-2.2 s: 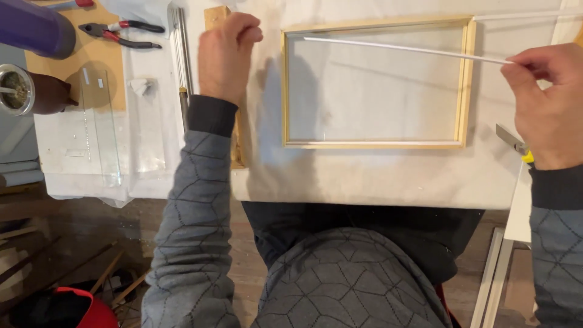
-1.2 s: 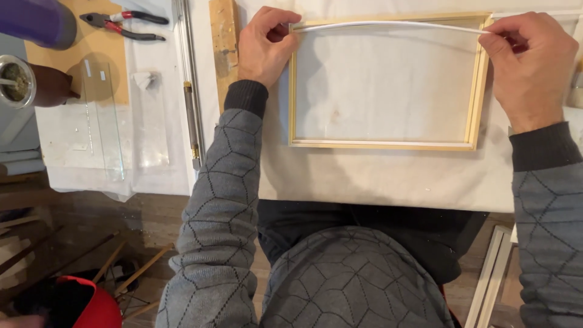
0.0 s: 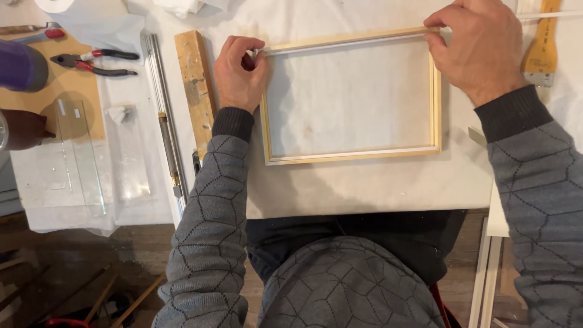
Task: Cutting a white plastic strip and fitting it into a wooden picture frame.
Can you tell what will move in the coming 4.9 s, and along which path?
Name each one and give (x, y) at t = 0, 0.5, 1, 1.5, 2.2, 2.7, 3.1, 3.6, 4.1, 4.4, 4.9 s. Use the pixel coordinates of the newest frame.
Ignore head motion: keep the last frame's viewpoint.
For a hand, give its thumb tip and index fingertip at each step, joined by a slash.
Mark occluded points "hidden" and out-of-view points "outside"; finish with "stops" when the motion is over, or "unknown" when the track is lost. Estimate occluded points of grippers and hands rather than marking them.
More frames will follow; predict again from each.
thin white plastic strip: (352, 153) (352, 153) (352, 153) (352, 153) (350, 157) (409, 198) (421, 198) (412, 194) (440, 194) (441, 179) (432, 183)
large yellow and black utility knife: (478, 138) (478, 138) (478, 138) (478, 138) (478, 138) (478, 138) (478, 138) (511, 156) (517, 205) (483, 228) (459, 227)
left hand: (260, 53)/(261, 47) (261, 54)/(260, 48) (261, 52)/(260, 47) (263, 52)/(261, 46) (249, 45)/(247, 44) (458, 199)/(471, 166) (462, 200)/(486, 191) (463, 197)/(476, 190) (467, 200)/(502, 189) (469, 193)/(496, 180) (462, 194)/(502, 181)
right hand: (439, 38)/(436, 33) (441, 37)/(437, 39) (440, 62)/(448, 56) (435, 150)/(445, 147) (437, 156)/(443, 151) (499, 194)/(508, 183) (544, 176)/(576, 144) (540, 174)/(563, 165) (560, 219)/(532, 214) (514, 254)/(528, 239) (501, 257)/(525, 222)

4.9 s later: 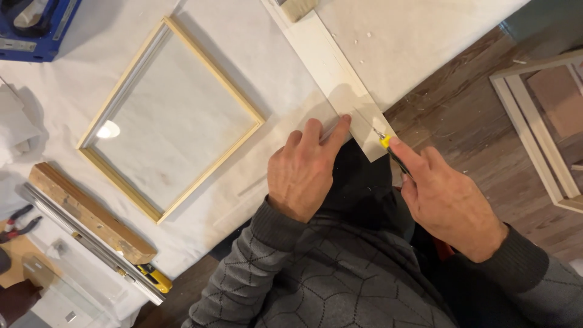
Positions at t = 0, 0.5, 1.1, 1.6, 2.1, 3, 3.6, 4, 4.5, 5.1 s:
thin white plastic strip: (296, 153) (296, 152) (297, 154) (297, 154) (299, 154) (261, 211) (244, 232) (214, 252) (193, 256) (184, 264)
large yellow and black utility knife: (394, 152) (385, 152) (384, 155) (386, 156) (386, 156) (388, 133) (345, 151) (333, 174) (313, 200) (286, 209)
left hand: (322, 148)/(345, 113) (326, 145)/(351, 110) (325, 144)/(351, 112) (325, 145)/(351, 114) (324, 151)/(349, 113) (287, 207)/(293, 188) (250, 249)/(227, 221) (227, 251)/(223, 232) (203, 258)/(200, 240) (193, 269)/(191, 258)
right hand: (405, 180)/(399, 136) (406, 186)/(390, 142) (409, 188)/(387, 145) (404, 191)/(390, 145) (405, 195)/(391, 146) (337, 181)/(348, 154) (291, 207)/(297, 198) (293, 206)/(286, 171) (249, 232)/(255, 216) (225, 248)/(239, 237)

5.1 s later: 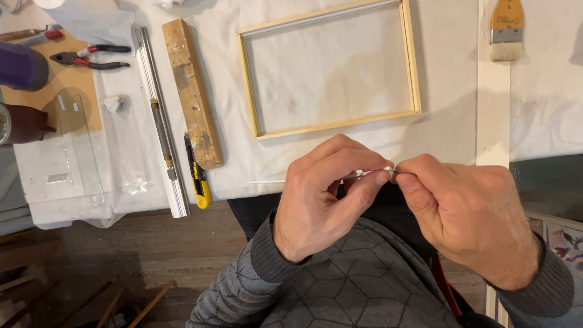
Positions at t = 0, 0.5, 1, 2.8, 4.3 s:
thin white plastic strip: (323, 177) (328, 180) (331, 181) (155, 210) (330, 179)
large yellow and black utility knife: (414, 182) (412, 186) (437, 214) (582, 219) (427, 244)
left hand: (380, 175)/(385, 165) (383, 179)/(390, 162) (382, 183)/(384, 160) (47, 163)/(57, 176) (325, 181)/(330, 175)
right hand: (398, 176)/(409, 174) (395, 187)/(415, 189) (412, 177)/(397, 170) (572, 155)/(560, 147) (445, 185)/(421, 196)

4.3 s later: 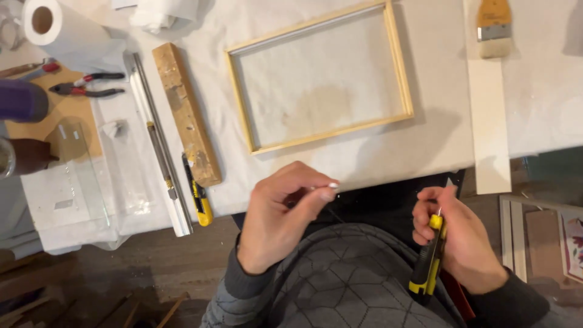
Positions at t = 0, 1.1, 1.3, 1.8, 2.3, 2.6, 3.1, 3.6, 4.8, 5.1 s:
thin white plastic strip: (332, 187) (301, 179) (302, 180) (301, 177) (301, 178) (301, 179) (342, 179) (351, 160) (364, 159) (365, 159)
large yellow and black utility knife: (432, 246) (385, 216) (386, 218) (388, 216) (388, 216) (388, 217) (415, 261) (443, 198) (416, 178) (417, 180)
left hand: (326, 189)/(331, 183) (362, 218)/(362, 203) (360, 218)/(361, 203) (362, 216)/(363, 203) (364, 216)/(365, 204) (367, 219)/(368, 207) (343, 185)/(347, 176) (351, 168)/(358, 160) (358, 167)/(364, 169) (358, 169)/(366, 168)
right hand: (447, 185)/(423, 198) (382, 212)/(381, 193) (381, 213)/(379, 193) (379, 211)/(383, 193) (379, 212)/(387, 196) (380, 214)/(388, 198) (424, 213)/(400, 215) (431, 212)/(430, 172) (421, 201)/(407, 150) (422, 202)/(408, 151)

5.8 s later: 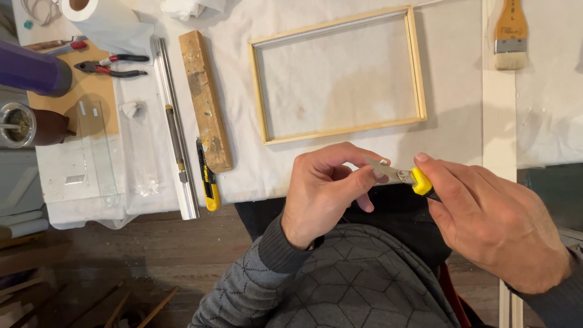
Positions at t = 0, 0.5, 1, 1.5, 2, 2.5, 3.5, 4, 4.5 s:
thin white plastic strip: (380, 164) (392, 167) (410, 191) (428, 241) (370, 233) (381, 227) (383, 304) (404, 314) (413, 313)
large yellow and black utility knife: (426, 184) (436, 188) (451, 209) (539, 267) (456, 251) (555, 236) (560, 304) outside outside
left hand: (371, 171)/(382, 166) (379, 178)/(393, 168) (397, 202)/(413, 194) (429, 252)/(436, 244) (328, 260)/(338, 258) (243, 223)/(248, 220) (456, 311)/(477, 306) outside outside
right hand: (435, 207)/(424, 154) (441, 208)/(434, 156) (456, 224)/(457, 178) (505, 263)/(542, 242) (430, 268)/(428, 252) (504, 238)/(502, 230) (554, 308)/(561, 263) outside/(533, 319) outside

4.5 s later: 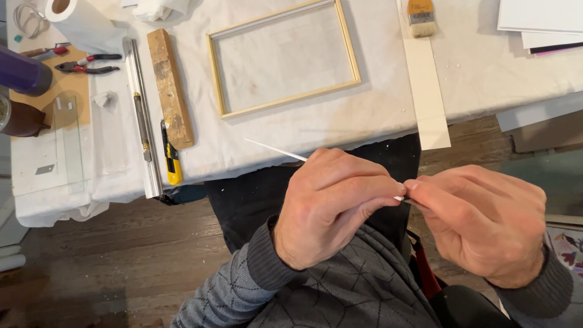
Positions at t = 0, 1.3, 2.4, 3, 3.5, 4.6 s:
thin white plastic strip: (324, 169) (321, 167) (331, 124) (362, 130) (380, 136) (379, 140)
large yellow and black utility knife: (419, 205) (417, 207) (380, 251) (418, 165) stops
left hand: (393, 205)/(395, 190) (392, 207)/(394, 192) (333, 131)/(334, 126) (358, 139)/(361, 136) (374, 145)/(377, 143) (374, 148)/(378, 144)
right hand: (414, 190)/(419, 179) (410, 191)/(412, 181) (399, 200)/(377, 211) (415, 174)/(420, 125) (423, 177)/(418, 122) (422, 180)/(414, 128)

